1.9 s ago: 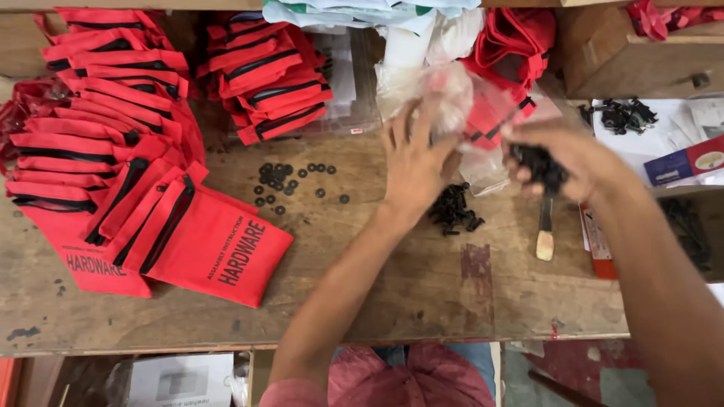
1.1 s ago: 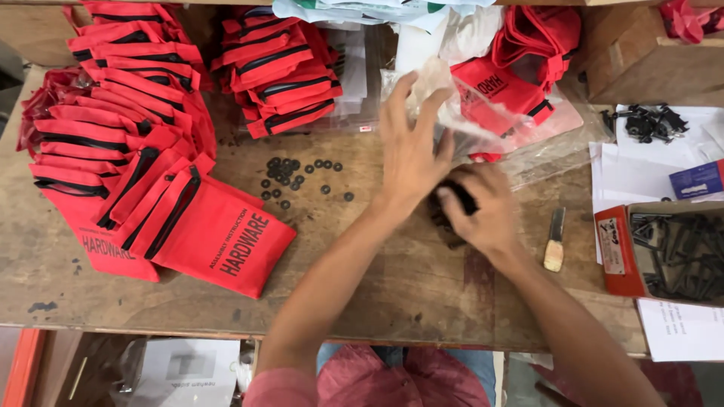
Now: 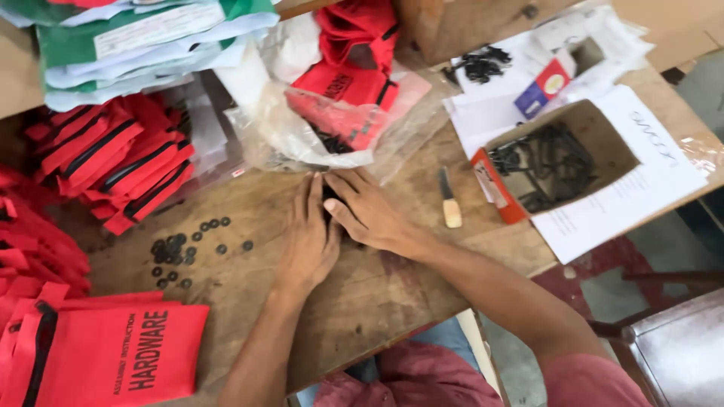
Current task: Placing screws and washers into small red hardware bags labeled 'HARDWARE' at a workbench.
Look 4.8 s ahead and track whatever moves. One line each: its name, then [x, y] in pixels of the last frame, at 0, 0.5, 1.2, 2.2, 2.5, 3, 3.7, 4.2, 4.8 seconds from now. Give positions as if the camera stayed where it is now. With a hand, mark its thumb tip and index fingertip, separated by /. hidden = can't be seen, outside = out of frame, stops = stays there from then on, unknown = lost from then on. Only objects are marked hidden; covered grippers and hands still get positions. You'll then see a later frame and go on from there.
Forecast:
left hand: [336, 218]/[315, 174] [303, 202]/[288, 178] [322, 217]/[301, 187] [313, 230]/[283, 199] [325, 232]/[295, 206] [349, 259]/[341, 236] [347, 267]/[339, 241] [341, 273]/[348, 251] [310, 279]/[305, 259]
right hand: [329, 206]/[327, 175] [351, 166]/[340, 163] [361, 166]/[351, 169] [369, 164]/[356, 174] [376, 169]/[369, 172] [360, 235]/[352, 207] [375, 255]/[364, 236] [379, 253]/[368, 239] [400, 259]/[378, 238]

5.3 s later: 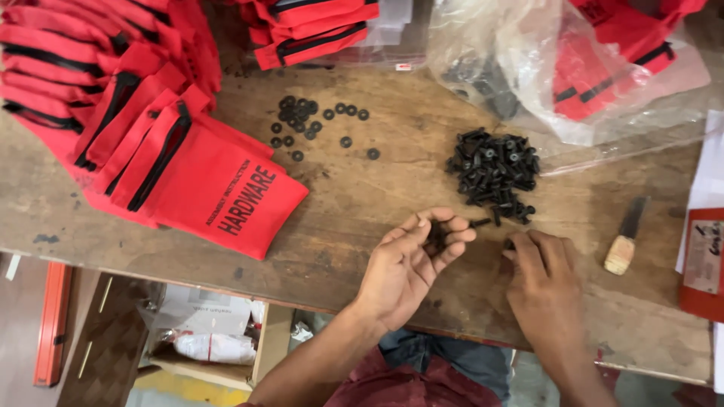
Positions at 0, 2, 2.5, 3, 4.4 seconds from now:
small handful of black screws: [438, 234] [420, 241] hidden hidden [422, 279]
left hand: [422, 217]/[445, 217] [357, 217]/[429, 199] unknown

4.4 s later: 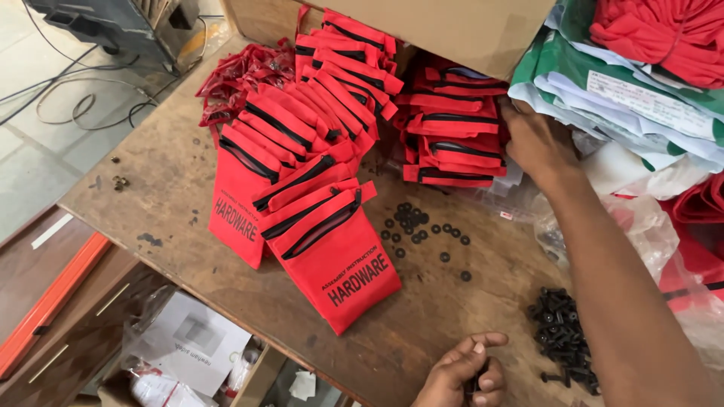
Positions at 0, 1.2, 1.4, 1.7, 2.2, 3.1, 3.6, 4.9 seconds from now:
small handful of black screws: [473, 382] hidden hidden hidden hidden outside outside outside
red HARDWARE zipper pouch: hidden [469, 276] [487, 295] [486, 292] [503, 282] [498, 321] [508, 328] [513, 323]
red HARDWARE zipper pouch: hidden [458, 323] [469, 343] [461, 346] [492, 326] [508, 271] stops
left hand: [481, 346]/[500, 342] [442, 337]/[455, 356] [435, 342]/[449, 368] [448, 344]/[460, 371] [471, 339]/[475, 350] [432, 380]/[464, 379] [442, 378]/[472, 357] [438, 377]/[480, 357]
right hand: [519, 137]/[501, 101] [506, 368]/[501, 346] outside/[502, 397] [503, 389]/[497, 375] [529, 323]/[533, 311] [493, 385]/[497, 371] [517, 372]/[510, 368] [521, 375]/[513, 370]

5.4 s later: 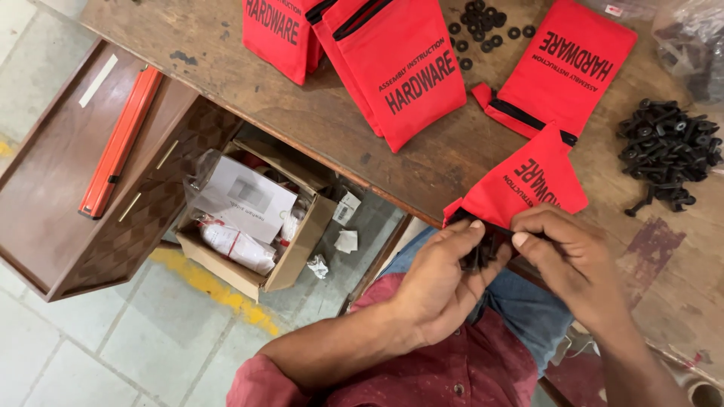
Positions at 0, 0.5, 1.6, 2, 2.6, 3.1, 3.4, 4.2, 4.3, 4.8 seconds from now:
red HARDWARE zipper pouch: [523, 188] [516, 207] outside [381, 80] [397, 85] stops
red HARDWARE zipper pouch: [560, 72] [560, 72] [560, 72] [560, 72] [567, 105] [590, 159] stops
few black screws: hidden hidden hidden hidden hidden hidden [699, 202] [716, 225] [715, 220] [711, 232]
left hand: [474, 223]/[491, 226] [439, 194]/[496, 199] outside [399, 176]/[310, 130] [434, 189]/[357, 146] [544, 245]/[581, 234] [607, 255]/[650, 243] [619, 206]/[653, 185] [613, 204]/[642, 183] [609, 205]/[627, 186]
right hand: [521, 238]/[516, 235] [517, 252]/[505, 247] [647, 174]/[633, 148] [396, 101]/[395, 98] [562, 183]/[562, 172] [679, 211]/[707, 182] [690, 206]/[703, 185] [721, 226]/outside [723, 228]/outside outside/[719, 189]

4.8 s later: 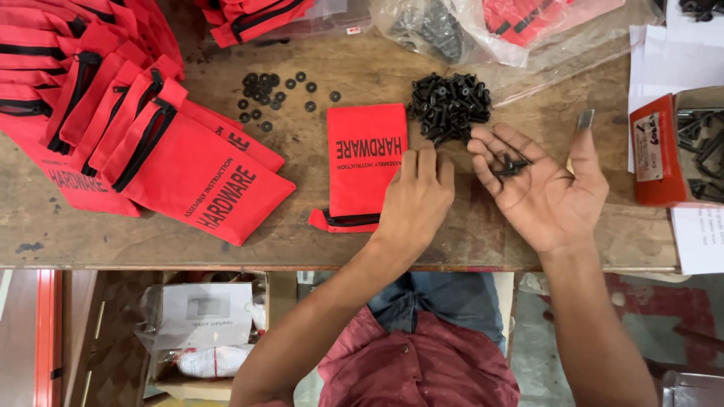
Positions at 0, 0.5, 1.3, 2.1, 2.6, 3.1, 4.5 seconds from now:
few black screws: [510, 167] [522, 172] [516, 164] [509, 187] [492, 209] [487, 210] [483, 218]
pair of black screws: hidden hidden [438, 200] [430, 208] [417, 228] [415, 227] [408, 231]
left hand: [434, 181]/[434, 160] [435, 168]/[439, 137] [405, 175]/[456, 166] [390, 185]/[446, 176] [375, 207]/[431, 194] [409, 242]/[430, 194] [419, 230]/[432, 200]
right hand: [586, 127]/[499, 129] [597, 137]/[512, 131] [538, 154]/[507, 131] [532, 196]/[497, 148] [508, 225]/[484, 171] [506, 224]/[480, 171] [501, 214]/[474, 175]

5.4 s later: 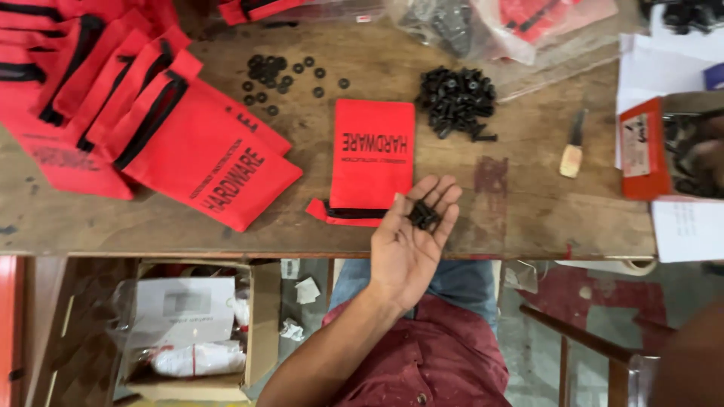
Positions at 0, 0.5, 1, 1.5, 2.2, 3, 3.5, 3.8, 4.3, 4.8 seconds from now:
red HARDWARE zipper pouch: [372, 161] [372, 161] [372, 161] [372, 161] [377, 141] [370, 150] [373, 174] [368, 182] [319, 132] [314, 62]
few black screws: [423, 215] [427, 217] [425, 212] [420, 215] [347, 258] [353, 246] [354, 243] hidden hidden hidden
black hex key: hidden hidden hidden [428, 201] [359, 252] [366, 240] hidden hidden hidden hidden
left hand: [398, 195]/[435, 180] [401, 196]/[439, 181] [395, 190]/[436, 173] [387, 192]/[430, 174] [329, 241]/[348, 214] [329, 234]/[353, 207] [310, 222]/[348, 191] [292, 208]/[343, 177] [363, 118]/[393, 144] [312, 64]/[287, 71]
right hand: [687, 160]/[693, 145] [673, 160]/[669, 159] [598, 211]/[605, 199] [464, 210]/[463, 189] [381, 203]/[374, 191] [386, 207]/[388, 196] [389, 230]/[389, 225] [384, 234]/[382, 230] [365, 176]/[363, 177] [289, 123]/[282, 138]

